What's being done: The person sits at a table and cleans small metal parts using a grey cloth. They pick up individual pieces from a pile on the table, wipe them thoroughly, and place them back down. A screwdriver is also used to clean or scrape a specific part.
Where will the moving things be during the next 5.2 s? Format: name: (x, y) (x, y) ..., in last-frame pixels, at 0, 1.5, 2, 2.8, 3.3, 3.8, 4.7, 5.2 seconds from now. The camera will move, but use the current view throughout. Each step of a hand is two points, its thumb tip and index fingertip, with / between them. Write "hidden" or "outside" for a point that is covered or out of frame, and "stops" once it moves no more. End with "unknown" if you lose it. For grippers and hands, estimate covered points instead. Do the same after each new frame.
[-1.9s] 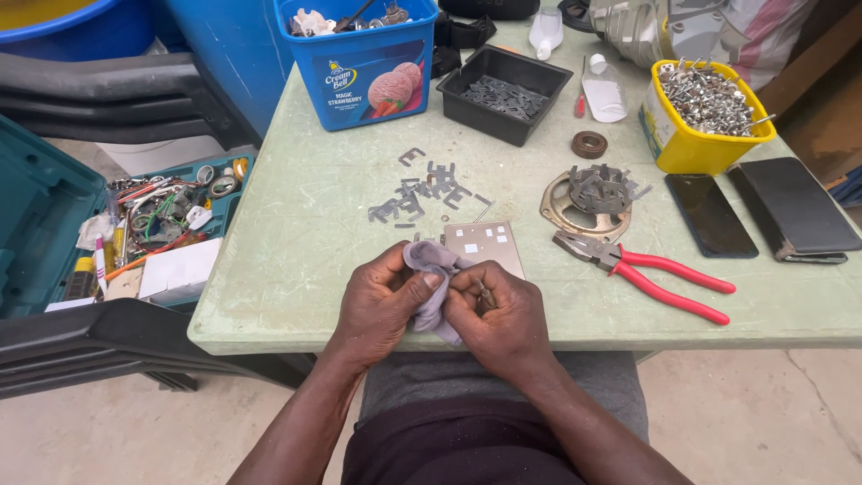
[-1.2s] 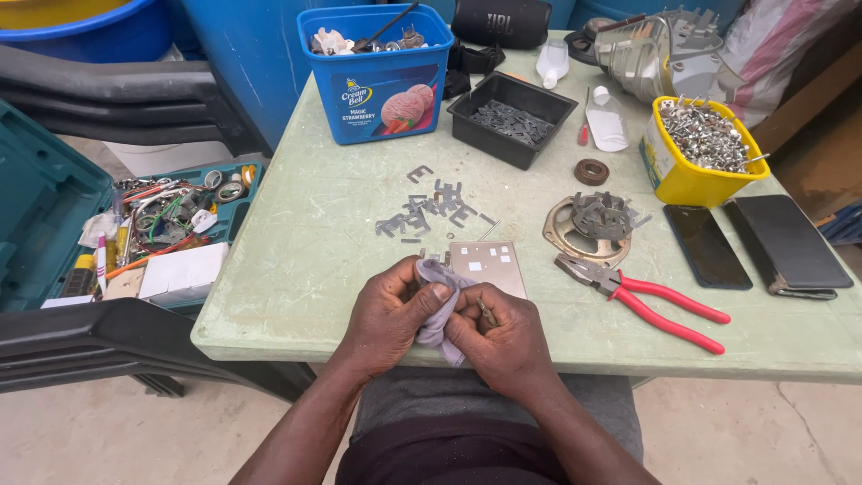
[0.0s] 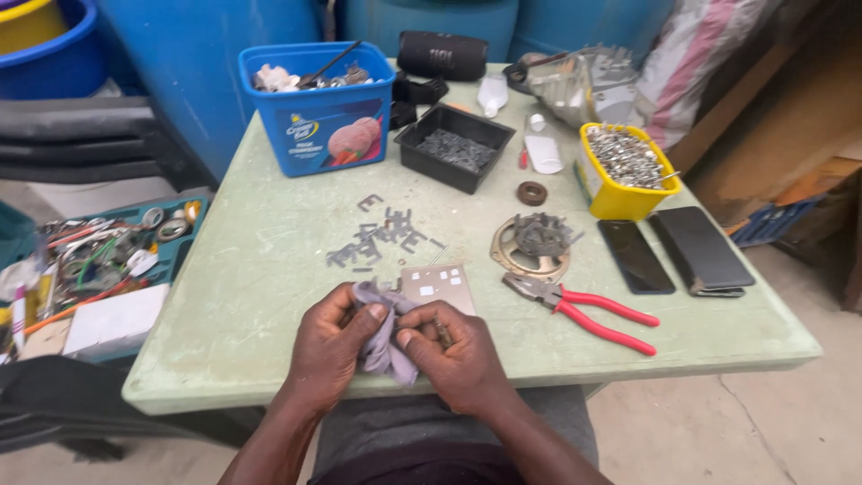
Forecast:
grey cloth: (385, 331) (416, 325) (414, 326) (410, 316) stops
small screwdriver with brownish handle: (443, 334) hidden hidden (466, 333) (456, 321) (450, 309) (464, 303) (467, 299)
long thin screwdriver with red handle: (524, 148) (515, 139) (510, 142) (370, 295) (354, 285) (322, 281) (239, 340) outside
left hand: (382, 307)/(387, 308) (423, 297)/(403, 311) (413, 303)/(398, 307) (355, 274)/(370, 252) (355, 270)/(369, 269) (339, 269)/(355, 257) (296, 297)/(310, 296) unknown
right hand: (401, 334)/(403, 335) (519, 157)/(535, 160) (525, 157)/(534, 161) (432, 334)/(439, 325) (410, 335)/(443, 281) (427, 307)/(436, 305) (436, 297)/(444, 305) (433, 298)/(454, 301)

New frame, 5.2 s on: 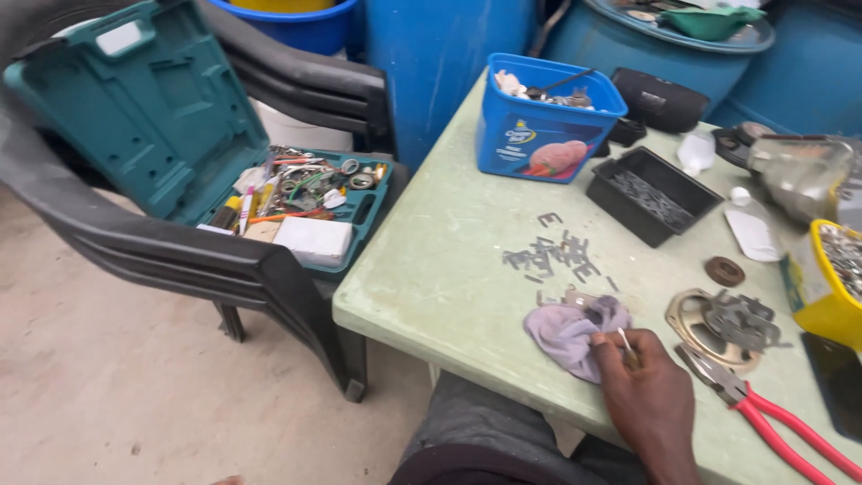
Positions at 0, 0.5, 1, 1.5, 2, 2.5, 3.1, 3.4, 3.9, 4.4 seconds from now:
small screwdriver with brownish handle: (629, 352) (628, 356) (622, 356) (647, 345) (682, 358) (673, 345) (668, 347) (661, 346) (635, 345) (669, 344)
long thin screwdriver with red handle: (353, 345) outside outside hidden hidden hidden hidden hidden hidden hidden
flat notched metal plate: hidden hidden hidden hidden hidden (544, 255) (604, 317) (608, 323) (614, 324) (623, 322)
right hand: (596, 337)/(609, 347) (597, 343)/(607, 358) (590, 340)/(601, 353) (614, 334)/(610, 339) (670, 339)/(644, 333) (652, 329)/(638, 328) (634, 320)/(629, 313) (630, 327)/(624, 314) (615, 326)/(602, 335) (652, 325)/(631, 332)

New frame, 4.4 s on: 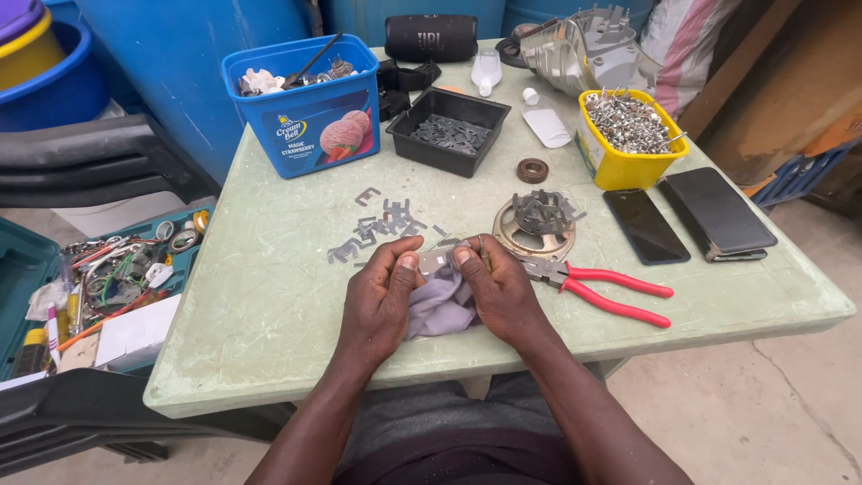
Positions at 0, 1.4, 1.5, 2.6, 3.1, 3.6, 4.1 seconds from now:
grey cloth: (439, 304) (429, 278) (425, 276) (418, 279) (411, 294) (416, 277) (415, 277)
small screwdriver with brownish handle: (485, 259) (487, 252) (485, 252) (489, 258) (474, 240) (487, 250) (476, 251)
flat notched metal plate: (436, 260) (450, 242) (453, 240) (445, 242) stops
left hand: (406, 254)/(422, 241) (425, 219)/(433, 243) (428, 218)/(436, 239) (422, 223)/(421, 242) (428, 250)/(423, 238) (421, 221)/(388, 243) (425, 221)/(440, 233)
right hand: (462, 250)/(454, 263) (458, 261)/(455, 259) (457, 260)/(454, 261) (457, 259)/(462, 272) (446, 231)/(450, 256) (453, 255)/(459, 253) (440, 254)/(448, 262)

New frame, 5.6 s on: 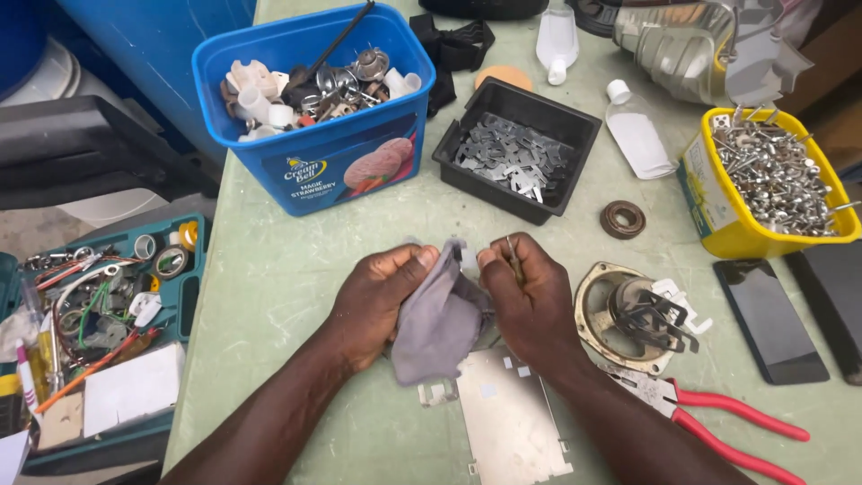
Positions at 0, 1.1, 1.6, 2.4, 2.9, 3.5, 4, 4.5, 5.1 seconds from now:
grey cloth: (438, 317) (425, 346) (435, 341) (429, 320) (417, 292) (397, 285) (396, 297) (388, 281) (385, 272)
small screwdriver with brownish handle: (516, 263) (512, 267) (504, 275) (639, 282) (727, 287) (752, 282) (454, 304) (476, 276) (501, 245)
flat notched metal plate: (461, 251) (457, 270) (453, 281) (666, 292) (677, 297) (669, 292) hidden hidden hidden
left hand: (426, 249)/(435, 282) (452, 290)/(456, 276) (440, 269)/(442, 307) (430, 262)/(430, 292) (412, 268)/(430, 260) (384, 237)/(411, 234) (384, 237)/(394, 253) (359, 226)/(393, 214) (348, 203)/(365, 197)
right hand: (488, 259)/(482, 278) (463, 274)/(460, 269) (469, 276)/(460, 283) (671, 297)/(670, 292) (696, 285)/(704, 315) (706, 271)/(702, 274) (424, 311)/(420, 297) (435, 286)/(410, 303) (455, 248)/(459, 240)

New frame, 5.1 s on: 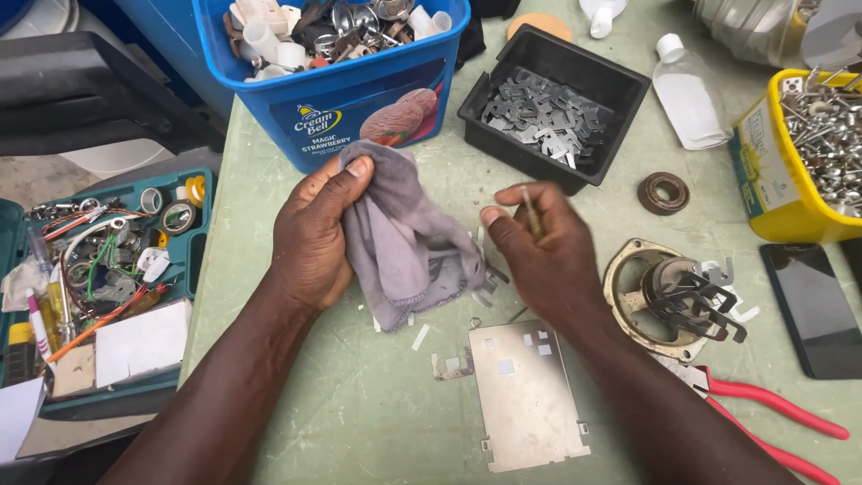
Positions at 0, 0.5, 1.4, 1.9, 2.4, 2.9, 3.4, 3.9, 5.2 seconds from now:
grey cloth: (404, 240) (397, 237) (442, 263) (443, 280) (456, 277) (447, 260) (460, 268) (455, 263) (458, 287)
small screwdriver with brownish handle: (532, 216) (471, 262) (546, 224) (520, 238) (536, 229) (535, 226) (541, 227) (536, 231) (534, 233)
E-shaped metal plate: hidden (432, 278) (486, 241) (472, 235) (487, 225) (478, 248) (473, 225) (477, 246) (465, 247)
left hand: (366, 160)/(385, 155) (371, 162)/(384, 161) (430, 227)/(461, 223) (443, 215)/(451, 258) (476, 234)/(476, 247) (428, 198)/(454, 241) (461, 234)/(467, 247) (431, 206)/(454, 236) (455, 230)/(473, 254)
right hand: (481, 217)/(485, 209) (441, 293)/(441, 286) (490, 222)/(495, 219) (467, 248)/(479, 242) (484, 236)/(497, 229) (486, 249)/(500, 238) (485, 237)/(500, 232) (485, 250)/(496, 237) (479, 239)/(483, 227)

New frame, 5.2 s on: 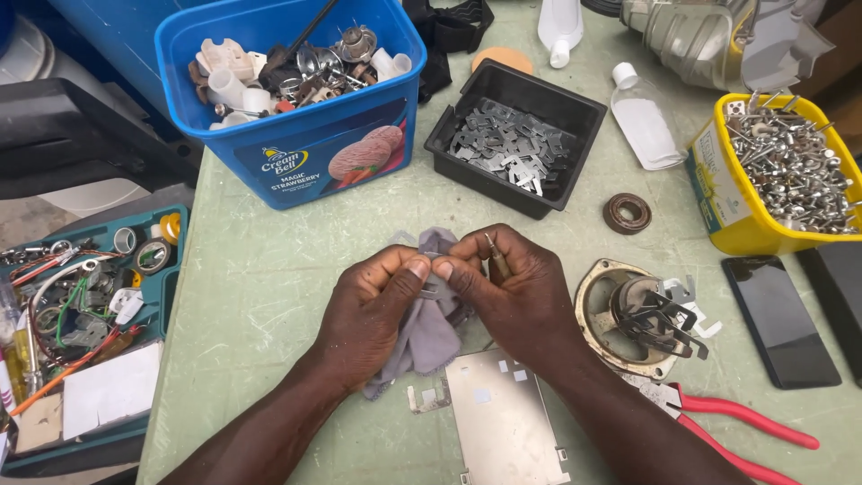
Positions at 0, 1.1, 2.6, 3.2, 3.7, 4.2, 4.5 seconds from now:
grey cloth: (426, 317) (415, 312) (415, 322) (366, 259) (312, 240) (315, 241) (375, 273)
small screwdriver with brownish handle: (497, 260) (487, 269) (598, 241) (681, 234) (461, 281) (475, 281) (497, 248)
E-shaped metal plate: (431, 276) (428, 262) (519, 225) hidden hidden hidden hidden
thin flat metal piece: hidden hidden hidden hidden hidden (427, 298) (445, 273)
left hand: (420, 260)/(440, 283) (400, 252)/(415, 268) (397, 243)/(416, 278) (321, 245)/(322, 217) (228, 159)/(317, 140) (289, 191)/(320, 177) (362, 236)/(404, 231)
right hand: (444, 268)/(448, 255) (444, 279)/(436, 270) (549, 248)/(552, 269) (640, 253)/(706, 272) (447, 310)/(450, 281) (446, 298)/(451, 305) (467, 253)/(467, 269)

